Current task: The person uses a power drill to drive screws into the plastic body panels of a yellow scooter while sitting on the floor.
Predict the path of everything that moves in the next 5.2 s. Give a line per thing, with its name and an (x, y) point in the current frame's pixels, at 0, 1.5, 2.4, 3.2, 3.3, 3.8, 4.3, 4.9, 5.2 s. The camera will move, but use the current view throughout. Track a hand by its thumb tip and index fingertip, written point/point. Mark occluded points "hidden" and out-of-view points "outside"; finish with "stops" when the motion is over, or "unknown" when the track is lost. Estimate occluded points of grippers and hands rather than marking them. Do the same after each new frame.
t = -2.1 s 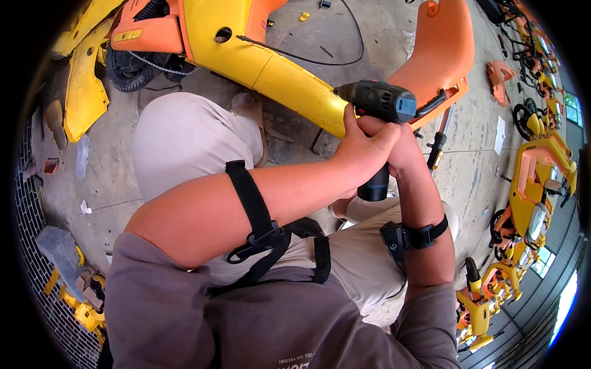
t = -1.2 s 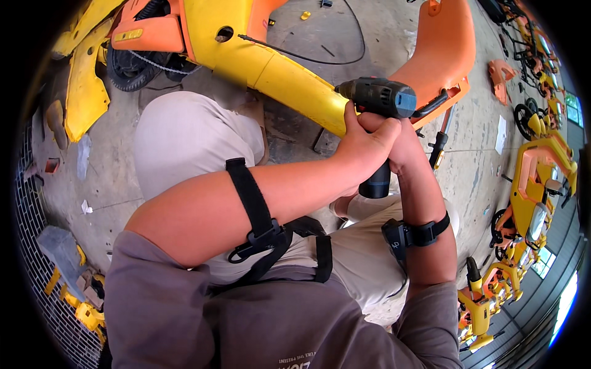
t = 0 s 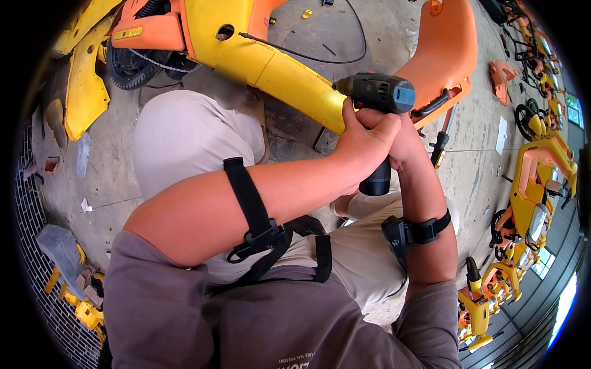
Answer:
black and blue cordless drill: (378, 99) (368, 88) (360, 80) (350, 71) (350, 71) (352, 71) (352, 69) stops
left hand: (395, 117)/(357, 103) (388, 107)/(350, 98) (380, 98)/(347, 91) (371, 89)/(341, 84) (371, 87)/(330, 83) (372, 87)/(342, 86) (371, 86)/(346, 84) (371, 84)/(338, 82) (368, 83)/(343, 82)
right hand: (357, 120)/(355, 110) (348, 109)/(346, 101) (341, 103)/(341, 98) (332, 96)/(331, 91) (332, 93)/(330, 88) (334, 96)/(331, 89) (334, 93)/(332, 88) stops

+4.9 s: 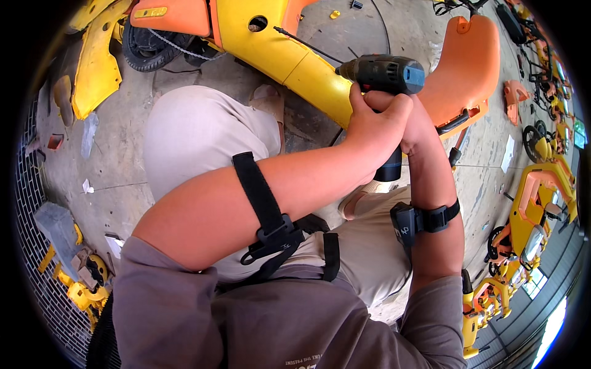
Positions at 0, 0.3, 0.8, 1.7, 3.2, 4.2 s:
black and blue cordless drill: (384, 80) (384, 79) (387, 84) (379, 73) (365, 57) (367, 59)
left hand: (405, 100)/(368, 91) (403, 99)/(373, 92) (408, 104)/(362, 95) (400, 90)/(354, 86) (388, 74)/(341, 74) (389, 74)/(345, 74)
right hand: (364, 102)/(362, 98) (364, 101)/(362, 98) (369, 105)/(367, 104) (359, 94)/(355, 92) (344, 81)/(342, 83) (346, 83)/(343, 83)

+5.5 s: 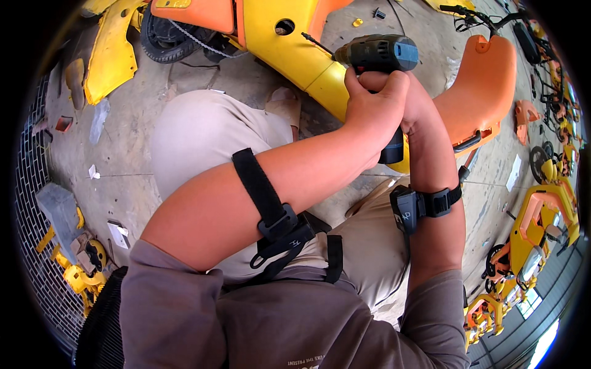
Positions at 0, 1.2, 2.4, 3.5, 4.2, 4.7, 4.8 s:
black and blue cordless drill: (379, 60) (462, 198) (446, 163) (444, 156) stops
left hand: (402, 78)/(354, 75) (440, 239)/(436, 198) (432, 230)/(431, 210) (433, 225)/(431, 214) stops
right hand: (359, 84)/(356, 85) (450, 203)/(446, 194) (427, 169)/(423, 160) (425, 162)/(421, 155) stops

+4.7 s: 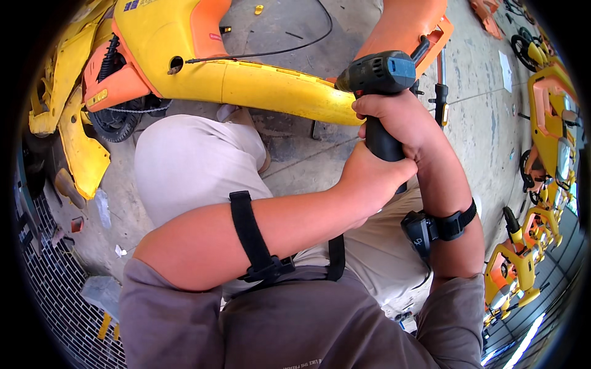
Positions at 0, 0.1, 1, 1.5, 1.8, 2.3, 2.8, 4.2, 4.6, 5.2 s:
black and blue cordless drill: (380, 82) (379, 81) (368, 75) (362, 71) (357, 68) (347, 62) (345, 50) (398, 140) (373, 146) (356, 157)
left hand: (410, 167)/(404, 159) (409, 167)/(403, 158) (403, 160)/(396, 149) (399, 156)/(390, 148) (396, 154)/(388, 146) (390, 147)/(381, 138) (381, 132)/(372, 122) (359, 180)/(361, 153) (340, 143)/(336, 132) (342, 143)/(345, 139)
right hand: (357, 104)/(356, 101) (356, 104)/(354, 100) (345, 98)/(345, 92) (337, 95)/(338, 91) (332, 93)/(333, 88) (325, 88)/(326, 85) (324, 71)/(325, 70) (390, 154)/(400, 127) (381, 167)/(391, 135) (372, 171)/(376, 136)

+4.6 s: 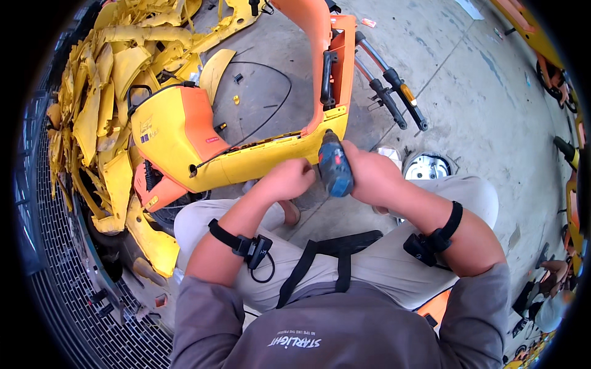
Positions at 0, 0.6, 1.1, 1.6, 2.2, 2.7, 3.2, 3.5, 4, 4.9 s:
black and blue cordless drill: (335, 169) (327, 183) (329, 186) (330, 187) (329, 187) (330, 187) (330, 188) (331, 188) (331, 189) (320, 154)
left hand: (314, 179)/(315, 170) (314, 178)/(323, 172) (316, 178)/(324, 173) (314, 163)/(318, 172) (301, 184)/(289, 143) (302, 181)/(285, 142) (308, 182)/(289, 143) (309, 181)/(289, 142) (310, 181)/(288, 144) (298, 183)/(299, 173)
right hand: (349, 182)/(349, 151) (349, 189)/(338, 158) (350, 189)/(339, 158) (350, 191)/(337, 155) (349, 189)/(333, 155) (348, 187)/(333, 155) (348, 187)/(333, 156) (349, 188)/(333, 156) (349, 189)/(333, 156) (343, 170)/(340, 157)

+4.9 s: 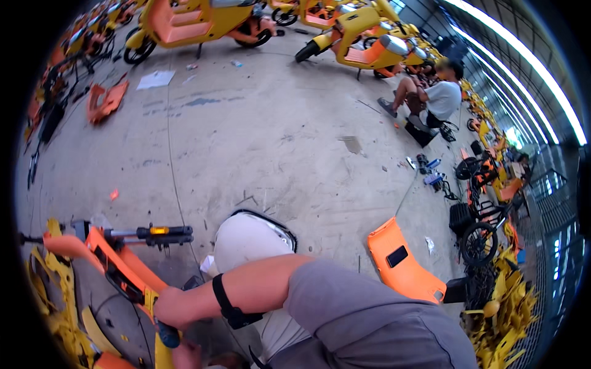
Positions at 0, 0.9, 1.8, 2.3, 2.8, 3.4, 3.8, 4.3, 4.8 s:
black and blue cordless drill: (168, 332) (153, 309) (176, 326) (181, 320) (174, 317) (172, 313) stops
left hand: (196, 349)/(190, 343) (165, 332)/(167, 328) (170, 322)/(172, 319) (176, 317)/(178, 314) (164, 308)/(176, 310) (161, 304)/(171, 305) (158, 304)/(170, 304) stops
right hand: (186, 323)/(177, 319) (152, 330)/(151, 327) (192, 319)/(176, 308) (198, 317)/(189, 305) (187, 313)/(180, 304) (176, 305)/(174, 300) stops

